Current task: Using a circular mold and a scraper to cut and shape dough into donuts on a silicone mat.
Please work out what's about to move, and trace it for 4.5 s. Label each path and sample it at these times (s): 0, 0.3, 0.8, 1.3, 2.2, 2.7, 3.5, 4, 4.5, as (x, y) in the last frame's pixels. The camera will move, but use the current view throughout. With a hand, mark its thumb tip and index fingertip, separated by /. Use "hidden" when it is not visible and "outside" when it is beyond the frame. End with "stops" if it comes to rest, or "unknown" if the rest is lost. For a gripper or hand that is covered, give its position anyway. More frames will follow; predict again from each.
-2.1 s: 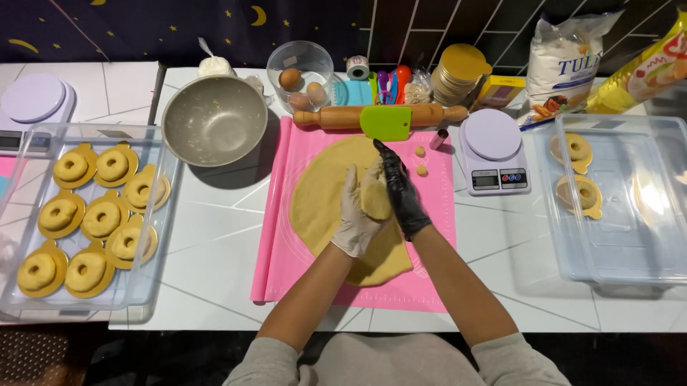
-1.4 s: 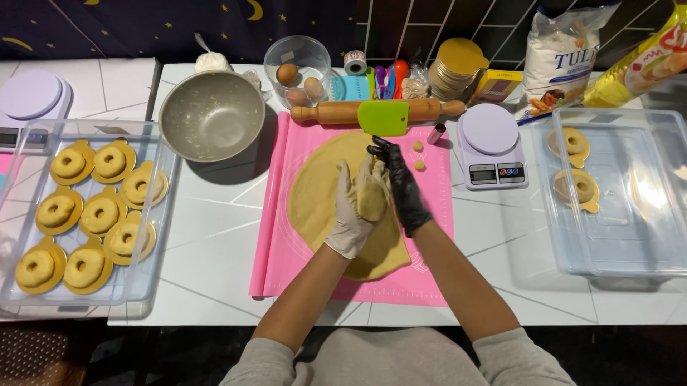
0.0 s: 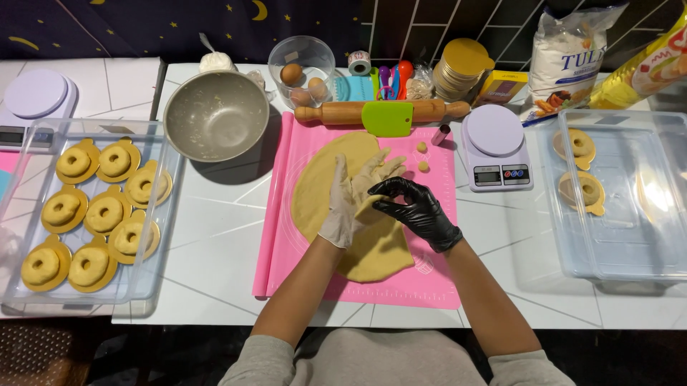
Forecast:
left hand: (338, 155)/(386, 151) (351, 158)/(397, 151) (349, 158)/(383, 157) (358, 161)/(387, 154) (337, 158)/(378, 154) (324, 155)/(362, 139) (347, 166)/(363, 154) (355, 168)/(360, 149) (354, 140)/(382, 159)
right hand: (367, 206)/(371, 189) (360, 183)/(363, 171) (369, 169)/(369, 155) (394, 176)/(387, 154) (412, 168)/(407, 150) (383, 194)/(389, 178) (368, 170)/(366, 153) (357, 175)/(359, 152) (363, 196)/(364, 172)

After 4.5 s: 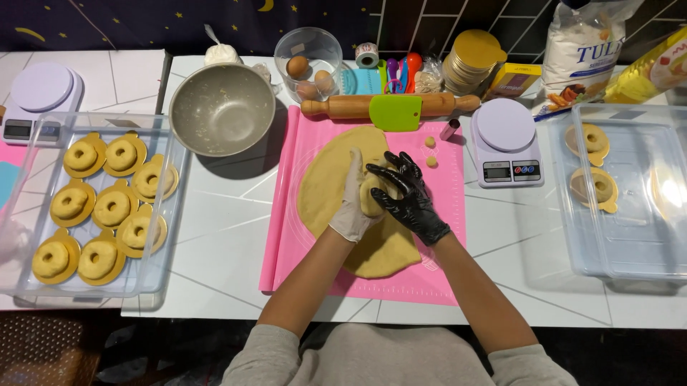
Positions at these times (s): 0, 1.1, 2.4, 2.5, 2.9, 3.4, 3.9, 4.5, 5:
small round piece of dough: (371, 195) (381, 173) (386, 182) (384, 181) (382, 185) (382, 182) (386, 184) stops
left hand: (360, 137)/(389, 156) (384, 168)/(377, 169) stops
right hand: (369, 192)/(370, 168) (394, 171)/(395, 157) (396, 171)/(398, 166) (393, 171)/(395, 164) (386, 180)/(389, 168) (390, 176)/(393, 164) (397, 174)/(398, 170) (395, 171)/(395, 166) (398, 174)/(400, 168)

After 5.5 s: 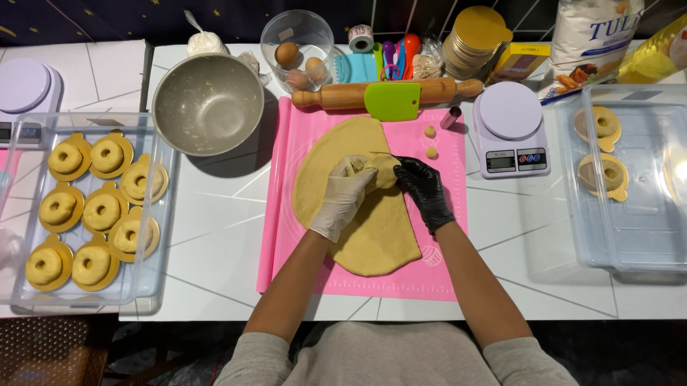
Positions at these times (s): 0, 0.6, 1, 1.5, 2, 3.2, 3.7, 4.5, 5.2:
small round piece of dough: (383, 172) (383, 172) (386, 174) (384, 170) (383, 168) (381, 165) (385, 168) (354, 189) (341, 183)
left hand: (379, 166)/(372, 161) (369, 162)/(366, 161) (377, 167)/(371, 165) (379, 167)/(373, 160) (376, 163)/(370, 158) (382, 169)/(370, 156) (382, 162)/(374, 156) (329, 155)/(370, 148) (301, 149)/(358, 138)
right hand: (392, 167)/(394, 157) (385, 171)/(391, 154) (394, 166)/(399, 152) (391, 166)/(398, 150) (398, 168)/(400, 156) (386, 171)/(390, 160) (395, 167)/(397, 158) (372, 150)/(369, 134) (455, 98)/(453, 88)

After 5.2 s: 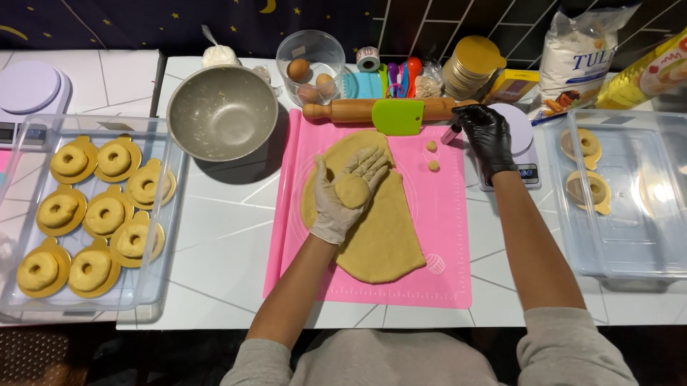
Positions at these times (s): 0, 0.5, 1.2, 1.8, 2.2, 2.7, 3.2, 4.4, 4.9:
small round piece of dough: (351, 191) (352, 190) (352, 188) (353, 190) (361, 192) (371, 197) (371, 200) (378, 199) (379, 200)
gold cardboard disc with tab: (478, 55) (477, 54) (441, 107) (394, 192) (393, 195) (394, 200) (393, 200) (390, 198) (388, 194)
left hand: (315, 158)/(369, 149) (315, 157)/(368, 147) (338, 159)/(367, 146) (342, 159)/(364, 146) (365, 149)/(381, 154) (368, 141)/(386, 151) (341, 165)/(365, 152) (370, 166)/(395, 181) (382, 166)/(396, 175)
right hand: (457, 116)/(455, 107) (481, 87)/(488, 60) (467, 115)/(470, 102) (409, 194)/(412, 187) (408, 196)/(410, 190) (408, 197)/(408, 192) (408, 200)/(407, 193) (399, 191)/(403, 177) (370, 213)/(386, 182)

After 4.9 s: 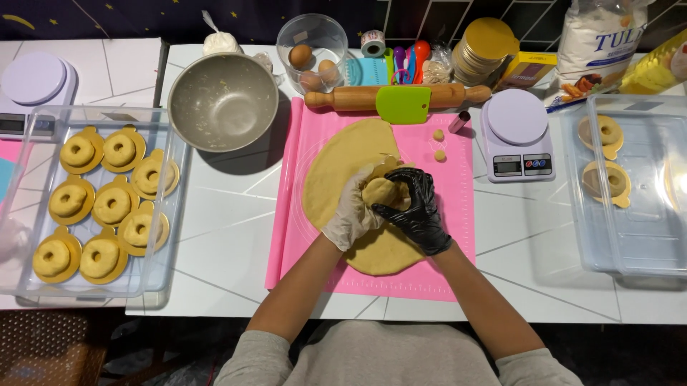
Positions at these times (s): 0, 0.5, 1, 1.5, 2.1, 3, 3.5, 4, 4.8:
small round piece of dough: (380, 193) (389, 191) (387, 187) (386, 200) (385, 206) (381, 206) (387, 206) (393, 201) (383, 166)
gold cardboard disc with tab: (386, 188) (388, 191) (386, 184) (382, 199) (380, 205) (378, 206) (383, 207) (388, 201) (384, 169)
left hand: (382, 158)/(397, 167) (380, 161)/(385, 165) (362, 156)/(380, 160) (355, 155)/(399, 150) (370, 163)/(396, 168) (383, 171)/(391, 166) (374, 165)/(391, 161) (368, 164)/(397, 159) (392, 157)/(381, 154)
right hand: (371, 206)/(387, 174) (390, 183)/(399, 166) (404, 174)/(408, 163) (399, 184)/(401, 172) (395, 182)/(390, 162) (384, 183)/(378, 160) (386, 170)/(387, 148) (388, 160)/(393, 142) (392, 163)/(397, 143)

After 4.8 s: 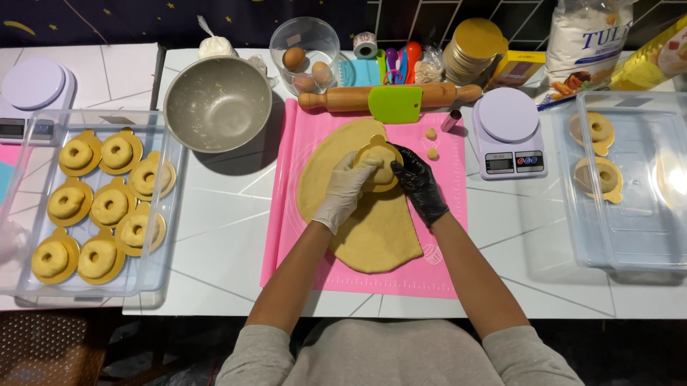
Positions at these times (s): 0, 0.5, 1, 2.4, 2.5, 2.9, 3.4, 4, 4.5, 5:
small round piece of dough: (378, 165) (373, 162) (368, 159) (383, 184) (383, 183) (375, 176) (383, 175) (376, 168) (377, 162) (378, 169)
gold cardboard disc with tab: (379, 167) (376, 165) (369, 159) (382, 184) (382, 182) (373, 174) (379, 172) (374, 165) (374, 159) (374, 169)
left hand: (386, 155)/(377, 153) (384, 156)/(375, 152) (374, 153)/(365, 149) (380, 169)/(375, 166) (377, 168)/(372, 164) (373, 164)/(365, 156) (370, 163)/(369, 157) (375, 157)/(368, 152) (371, 157)/(364, 156) (370, 159)/(363, 157)
right hand: (387, 162)/(392, 142) (376, 182)/(393, 140) (382, 175)/(388, 153) (372, 193)/(378, 162) (372, 198)/(380, 160) (366, 204)/(377, 152) (367, 196)/(385, 150) (367, 191)/(384, 146) (390, 172)/(395, 149) (382, 181)/(392, 153)

